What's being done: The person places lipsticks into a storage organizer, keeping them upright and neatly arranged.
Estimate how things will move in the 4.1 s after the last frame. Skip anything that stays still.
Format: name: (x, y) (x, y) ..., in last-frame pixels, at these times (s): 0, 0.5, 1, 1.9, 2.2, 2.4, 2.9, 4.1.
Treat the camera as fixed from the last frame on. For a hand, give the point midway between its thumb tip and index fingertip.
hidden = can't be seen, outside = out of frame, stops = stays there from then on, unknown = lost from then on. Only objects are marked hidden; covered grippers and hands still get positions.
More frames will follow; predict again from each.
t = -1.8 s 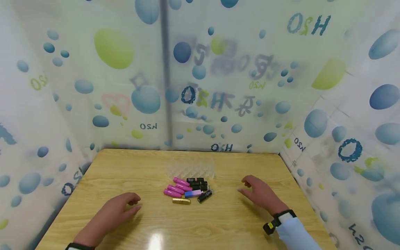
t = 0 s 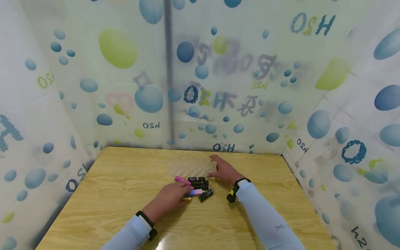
gold lipstick: (186, 199) (185, 199) (185, 193) (171, 155) (170, 156) (169, 159) (170, 166) hidden
left hand: (186, 197) (185, 198) (184, 192) (168, 153) (167, 154) (166, 157) (167, 163) (167, 169)

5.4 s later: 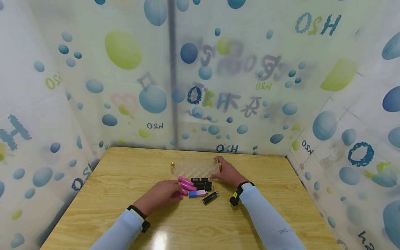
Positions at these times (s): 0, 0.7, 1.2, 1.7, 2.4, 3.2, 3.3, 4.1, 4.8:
pink lipstick: (178, 195) (174, 189) (174, 160) (177, 156) (177, 162) stops
left hand: (176, 197) (176, 184) (172, 158) (174, 155) (175, 161) (175, 161) (176, 161) (180, 193) (182, 195)

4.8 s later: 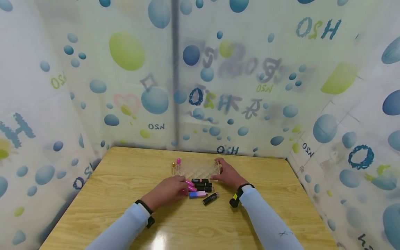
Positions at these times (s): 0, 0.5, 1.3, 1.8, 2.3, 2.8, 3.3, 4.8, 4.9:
pink lipstick: (184, 192) (183, 192) (179, 179) (180, 161) (182, 163) stops
left hand: (182, 196) (181, 195) (178, 177) (177, 157) (180, 161) (179, 165) (179, 164) (189, 191) (189, 191)

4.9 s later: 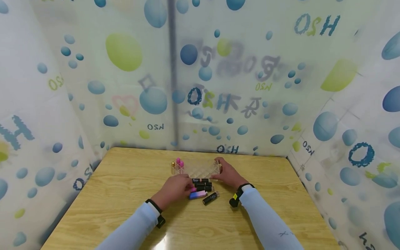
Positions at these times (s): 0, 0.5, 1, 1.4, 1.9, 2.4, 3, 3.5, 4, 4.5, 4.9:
pink lipstick: (191, 190) (191, 190) (189, 182) (180, 163) (176, 162) (177, 166) (176, 168) stops
left hand: (189, 190) (189, 192) (188, 183) (180, 165) (174, 162) (174, 167) (173, 168) (177, 166) (188, 183) (189, 186) (188, 186)

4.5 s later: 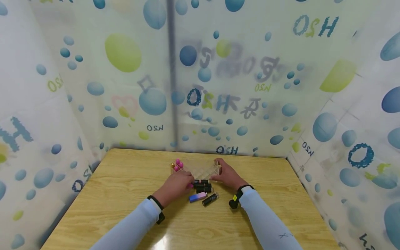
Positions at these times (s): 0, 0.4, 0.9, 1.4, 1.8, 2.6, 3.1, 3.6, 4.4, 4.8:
pink lipstick: (189, 185) (189, 186) (189, 186) (188, 182) (187, 170) (185, 159) (185, 163) stops
left hand: (188, 187) (188, 188) (188, 189) (189, 184) (186, 167) (183, 157) (183, 161) (184, 162) (190, 163) (201, 189)

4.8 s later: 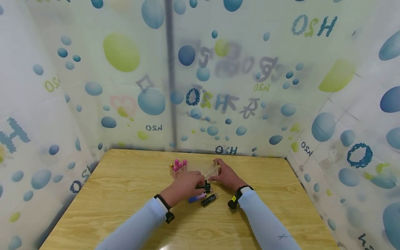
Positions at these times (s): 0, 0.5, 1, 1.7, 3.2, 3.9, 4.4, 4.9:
blue and pink gradient lipstick: (197, 198) (199, 196) (200, 196) (197, 186) (189, 166) (189, 167) stops
left hand: (200, 189) (199, 196) (199, 196) (197, 185) (185, 165) (184, 167) (184, 168) (194, 168)

